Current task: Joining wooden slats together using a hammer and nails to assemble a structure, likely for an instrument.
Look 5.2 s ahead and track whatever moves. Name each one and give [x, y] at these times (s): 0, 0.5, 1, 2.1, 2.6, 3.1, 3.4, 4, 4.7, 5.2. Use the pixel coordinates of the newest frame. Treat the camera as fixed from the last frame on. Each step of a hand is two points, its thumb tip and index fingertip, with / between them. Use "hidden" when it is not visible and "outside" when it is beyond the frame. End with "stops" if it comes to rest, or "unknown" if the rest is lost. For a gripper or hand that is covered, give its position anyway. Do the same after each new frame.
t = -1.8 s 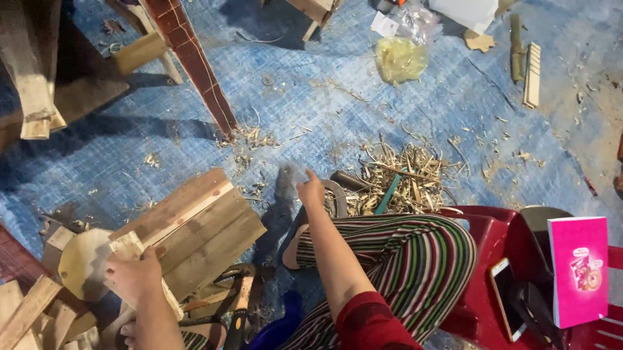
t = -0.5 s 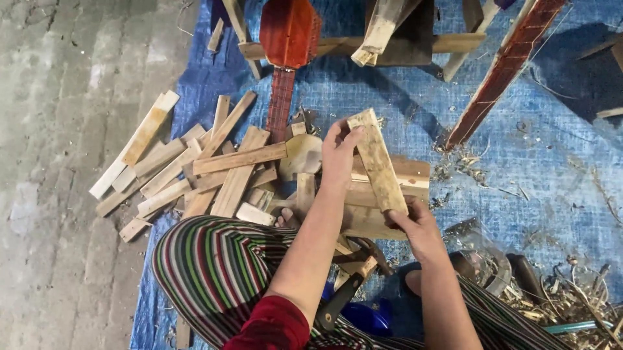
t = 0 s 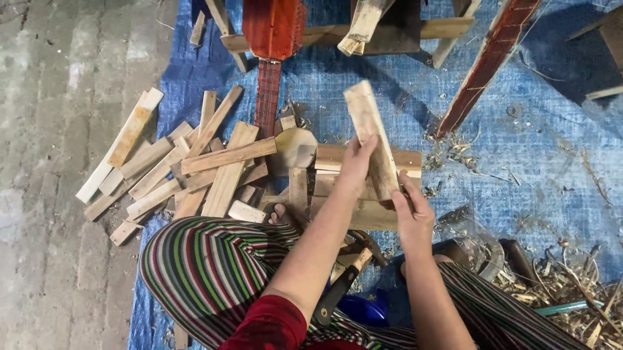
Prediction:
pale wooden slat: [372, 142] [353, 131] [350, 133] [390, 155] [389, 153] [359, 165] [352, 168] [329, 149] [350, 185] [350, 185]
claw hammer with black and orange handle: [350, 274] [344, 269] [443, 245] [486, 259] [482, 264] [422, 264] [402, 258] [439, 260] [506, 259] [499, 258]
left hand: [372, 134]/[364, 130] [344, 125]/[346, 126] [346, 120]/[353, 120] [389, 143]/[393, 149] [397, 146]/[388, 139] [372, 145]/[355, 138] [364, 150]/[349, 145] [334, 121]/[321, 120] [406, 190]/[402, 197] [387, 170]/[385, 168]
right hand: [397, 193]/[405, 175] [346, 287]/[332, 261] [438, 228]/[432, 229] [556, 251]/[510, 248] [540, 272]/[496, 261] [405, 256]/[403, 262] [379, 243]/[380, 253] [435, 254]/[430, 262] [549, 260]/[536, 275] [490, 243]/[490, 249]

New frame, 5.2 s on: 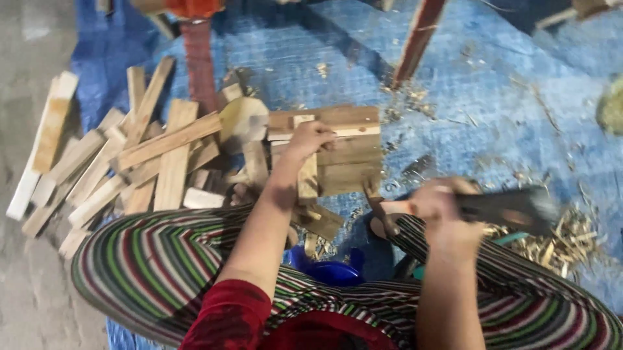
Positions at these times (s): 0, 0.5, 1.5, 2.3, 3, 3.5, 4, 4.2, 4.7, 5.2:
pale wooden slat: [307, 159] [307, 159] [306, 160] [303, 157] [303, 153] [299, 154] [283, 132] [281, 124] [289, 130] [306, 138]
claw hammer with black and orange handle: [448, 207] [310, 262] [313, 249] [313, 249] [313, 249] [311, 243] [306, 248] [335, 226] [374, 210] [367, 191]
small clear plastic bag of nails: [418, 169] [418, 169] [418, 169] [424, 165] [401, 83] [392, 92] stops
left hand: [336, 136]/[335, 133] [364, 146]/[360, 150] [320, 132]/[310, 132] [315, 144]/[282, 133] [314, 146]/[291, 128] [311, 143]/[289, 129] [280, 110]/[273, 107] [260, 97]/[263, 94] [284, 99]/[279, 89] [310, 112]/[306, 105]
right hand: [434, 197]/[435, 202] [327, 257]/[308, 252] [439, 190]/[439, 190] [429, 159]/[429, 158] [412, 89]/[415, 78] [332, 237]/[321, 225] [310, 258]/[309, 249] [325, 237]/[323, 234] [401, 195]/[376, 209] [407, 169]/[376, 188]

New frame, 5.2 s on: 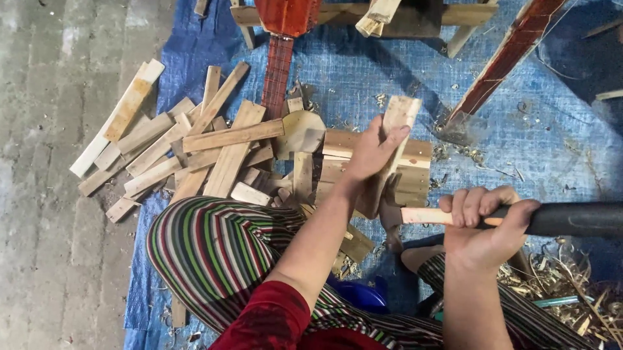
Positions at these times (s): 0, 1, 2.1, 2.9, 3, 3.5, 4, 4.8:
pale wooden slat: [389, 156] [365, 170] [364, 159] [355, 174] stops
claw hammer with black and orange handle: [477, 216] [398, 225] [445, 215] [391, 213] [390, 214] [387, 221] [385, 225] [381, 230]
left hand: [407, 132]/[397, 125] [375, 151]/[369, 139] [369, 141]/[361, 128] [356, 153]/[351, 149] [357, 153]/[351, 149] [355, 154]/[349, 149] [355, 154]/[350, 149] [363, 151]/[352, 145]
right hand: [536, 202]/[488, 214] [375, 209]/[378, 220] [415, 196]/[423, 217] [372, 205]/[372, 211] [372, 206]/[371, 213] [370, 211]/[370, 217] [363, 211]/[363, 218] [386, 196]/[391, 202]

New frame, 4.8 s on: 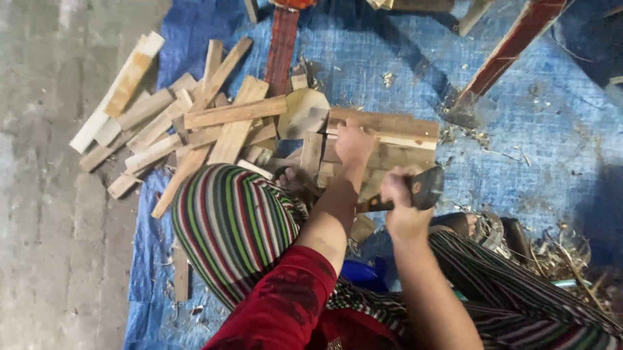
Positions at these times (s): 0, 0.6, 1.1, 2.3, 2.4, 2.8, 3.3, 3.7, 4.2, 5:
pale wooden slat: [358, 154] [356, 160] [355, 165] [349, 141] stops
claw hammer with black and orange handle: [394, 196] [414, 226] [533, 270] [343, 228] [328, 210] [330, 235] [341, 244] stops
left hand: [369, 131]/[358, 126] [362, 129]/[357, 130] [371, 123]/[358, 110] [307, 171]/[316, 144] [297, 176]/[303, 142] [269, 173]/[276, 132] [277, 185]/[288, 144] [298, 215]/[305, 175] [293, 209]/[298, 179] [294, 222]/[300, 189]
right hand: [393, 175]/[397, 182] [348, 226]/[359, 236] [514, 306]/[508, 301] [349, 224]/[341, 215] [332, 220]/[325, 213] [331, 223]/[328, 213] [324, 224]/[327, 220] [388, 218]/[385, 216] [461, 137]/[460, 132] [467, 117]/[468, 121]

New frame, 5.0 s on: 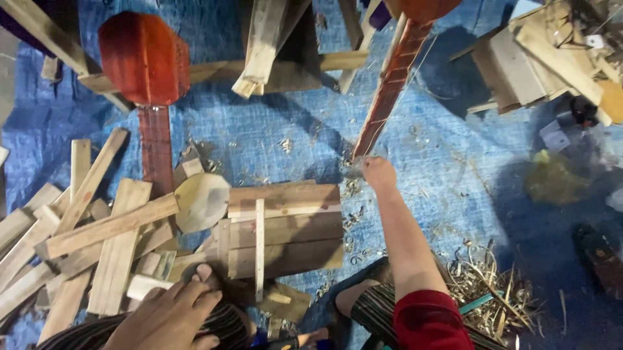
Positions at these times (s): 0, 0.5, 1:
small clear plastic bag of nails: [356, 167] [348, 166] [288, 205]
left hand: [213, 343]/[214, 297] [208, 334]/[210, 293] [201, 287]/[190, 253]
right hand: [363, 163]/[364, 164] [362, 162]/[364, 161] [310, 195]/[320, 187]

